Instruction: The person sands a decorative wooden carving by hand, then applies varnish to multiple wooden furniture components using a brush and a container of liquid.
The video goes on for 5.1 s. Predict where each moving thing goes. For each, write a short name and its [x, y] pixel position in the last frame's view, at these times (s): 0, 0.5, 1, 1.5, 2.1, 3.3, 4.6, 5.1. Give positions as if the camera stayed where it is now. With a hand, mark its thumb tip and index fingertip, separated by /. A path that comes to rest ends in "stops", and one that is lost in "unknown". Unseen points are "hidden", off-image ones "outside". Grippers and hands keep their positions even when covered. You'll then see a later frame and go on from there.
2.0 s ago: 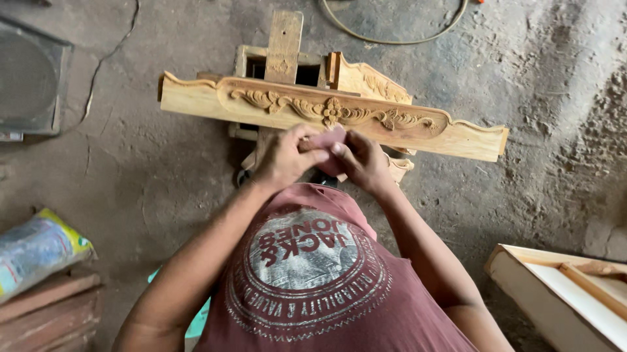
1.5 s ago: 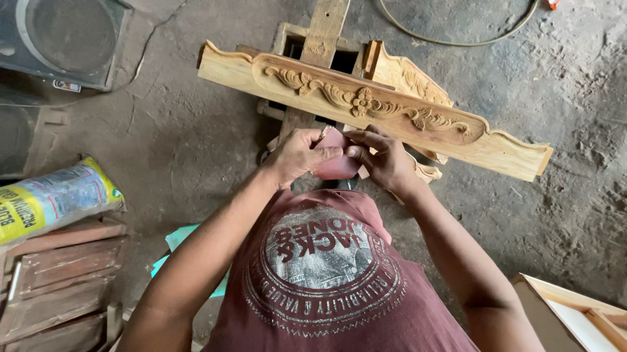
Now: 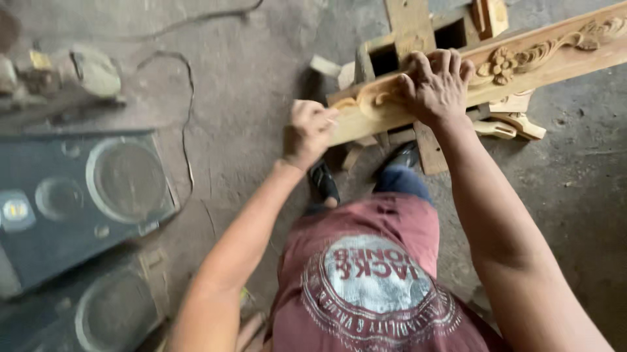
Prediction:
long carved wooden panel: [502, 72] [496, 78] [498, 79] [498, 81] [498, 82] [509, 89] [506, 83] [524, 94]
small piece of sandpaper: [331, 113] [337, 108] [336, 116] [326, 118] [314, 121] hidden hidden [355, 117]
left hand: [326, 114]/[331, 107] [326, 115]/[331, 110] [334, 121]/[334, 118] [298, 121]/[297, 125] [317, 122]/[312, 123] [368, 116]/[361, 117] [423, 91]/[422, 90] [356, 121]/[359, 114]
right hand: [402, 80]/[414, 55] [406, 83]/[421, 56] [408, 86]/[424, 59] [413, 84]/[429, 60] [411, 88]/[426, 63] [414, 92]/[436, 68] [439, 78]/[456, 53] [435, 83]/[461, 59]

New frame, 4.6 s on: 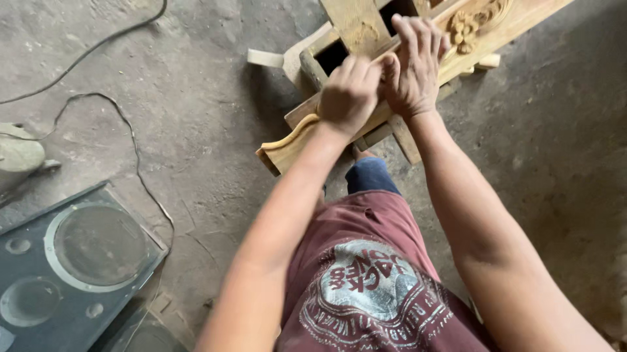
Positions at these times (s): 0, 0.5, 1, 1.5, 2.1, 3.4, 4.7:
long carved wooden panel: [462, 39] [485, 44] [453, 67] [354, 107] [389, 104] [391, 82] [404, 56]
small piece of sandpaper: hidden [308, 127] [355, 115] hidden hidden hidden hidden
left hand: [374, 70]/[373, 70] [311, 131]/[311, 123] [357, 128]/[358, 126] [246, 122]/[225, 128] [390, 144]/[373, 127] [277, 107]/[255, 106] [286, 103]/[269, 100]
right hand: [386, 52]/[398, 16] [385, 56]/[405, 20] [376, 133]/[367, 109] [351, 102]/[339, 94] outside [368, 70]/[366, 66] outside

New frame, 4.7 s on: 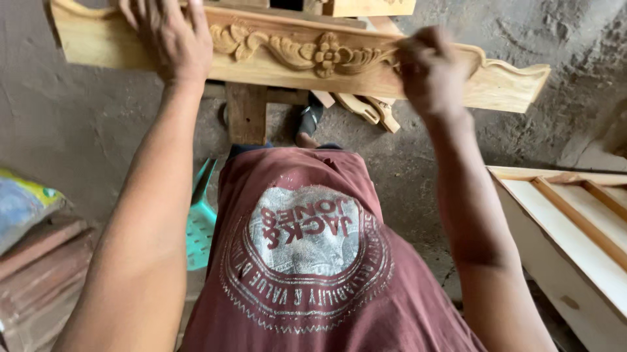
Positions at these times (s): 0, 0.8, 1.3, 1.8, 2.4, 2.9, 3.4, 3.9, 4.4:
long carved wooden panel: [323, 59] [314, 64] [313, 65] [307, 67] [313, 67] [311, 61] [311, 63] stops
small piece of sandpaper: hidden [491, 52] [423, 84] hidden hidden hidden [374, 52] hidden hidden
left hand: [190, 5]/outside [177, 7]/outside [177, 4]/outside [178, 13]/outside [190, 8]/outside [189, 5]/outside [191, 1]/outside [189, 6]/outside outside
right hand: [406, 55]/[404, 58] [490, 49]/[502, 65] [427, 79]/[445, 77] [374, 96]/[361, 95] [345, 91]/[325, 81] [359, 72]/[346, 66] [361, 59]/[372, 47] [337, 45]/[357, 45] [355, 46]/[369, 52]

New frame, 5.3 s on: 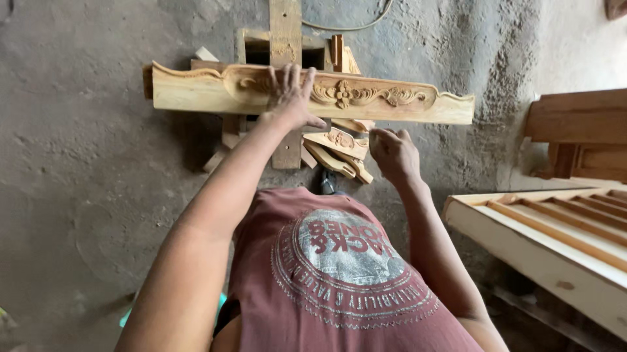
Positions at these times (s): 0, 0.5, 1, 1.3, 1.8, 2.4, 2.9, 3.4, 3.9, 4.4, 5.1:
long carved wooden panel: [338, 98] [344, 103] [349, 112] [347, 111] [344, 112] [346, 108] [340, 101] [329, 111] [329, 106] [326, 94] [327, 103]
small piece of sandpaper: [369, 126] hidden hidden hidden hidden hidden [335, 116] [330, 114] [325, 111] [319, 108] hidden
left hand: [327, 130]/[311, 63] [337, 125]/[319, 71] [322, 120]/[331, 63] [343, 138]/[326, 80] [333, 129]/[323, 73] [340, 134]/[325, 76] [321, 118]/[322, 67] [318, 120]/[309, 73] [320, 120]/[310, 74] [321, 110]/[308, 63] [314, 118]/[310, 59]
right hand: [376, 141]/[375, 132] [351, 122]/[339, 109] [362, 118]/[365, 114] [364, 106]/[371, 108] [381, 119]/[364, 118] [376, 103]/[386, 108] [342, 115]/[346, 125] [359, 103]/[357, 108] [335, 105]/[342, 105] [320, 110]/[325, 120] [343, 103]/[345, 102]

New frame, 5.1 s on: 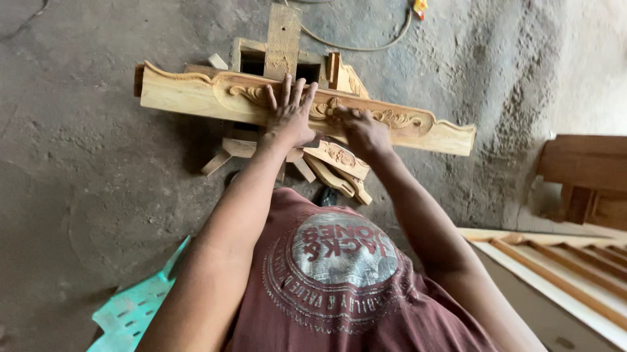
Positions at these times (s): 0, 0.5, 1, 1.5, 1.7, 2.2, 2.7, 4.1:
long carved wooden panel: [328, 113] [333, 104] [337, 110] [338, 105] [338, 101] [336, 112] [339, 109] [339, 104]
left hand: [314, 128]/[314, 70] [321, 129]/[310, 66] [336, 137]/[318, 73] [335, 133]/[320, 72] [340, 134]/[321, 70] [338, 136]/[320, 74] [339, 135]/[320, 73] [344, 132]/[323, 68]
right hand: [343, 116]/[346, 115] [354, 117]/[353, 105] [357, 105]/[358, 108] [368, 104]/[373, 114] [378, 108]/[374, 103] [410, 102]/[407, 100] [388, 120]/[381, 109] [401, 119]/[398, 120]

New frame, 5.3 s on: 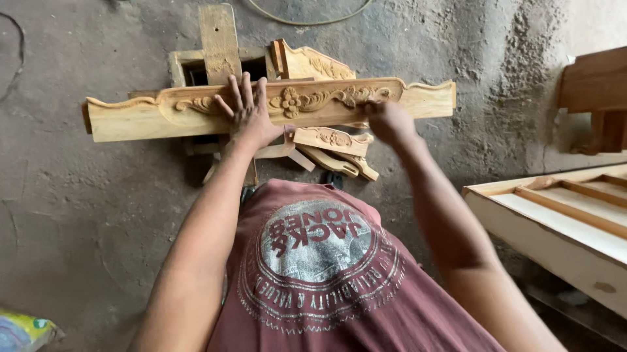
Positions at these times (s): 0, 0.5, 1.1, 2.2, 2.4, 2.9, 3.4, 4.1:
long carved wooden panel: [289, 107] [292, 113] [283, 112] [234, 121] [230, 116] [231, 112] [232, 115] [233, 118]
small piece of sandpaper: [370, 104] [402, 100] [359, 134] hidden hidden hidden [333, 135] hidden
left hand: [299, 136]/[261, 82] [295, 139]/[264, 83] [267, 146]/[255, 83] [286, 148]/[251, 80] [288, 146]/[253, 81] [282, 141]/[258, 79] [286, 151]/[263, 84] [288, 149]/[264, 87]
right hand: [370, 106]/[372, 117] [395, 101]/[395, 111] [363, 138]/[363, 135] [315, 111]/[316, 110] [289, 119]/[284, 111] [317, 135]/[327, 142] [325, 138]/[329, 140] [336, 138]/[326, 130]

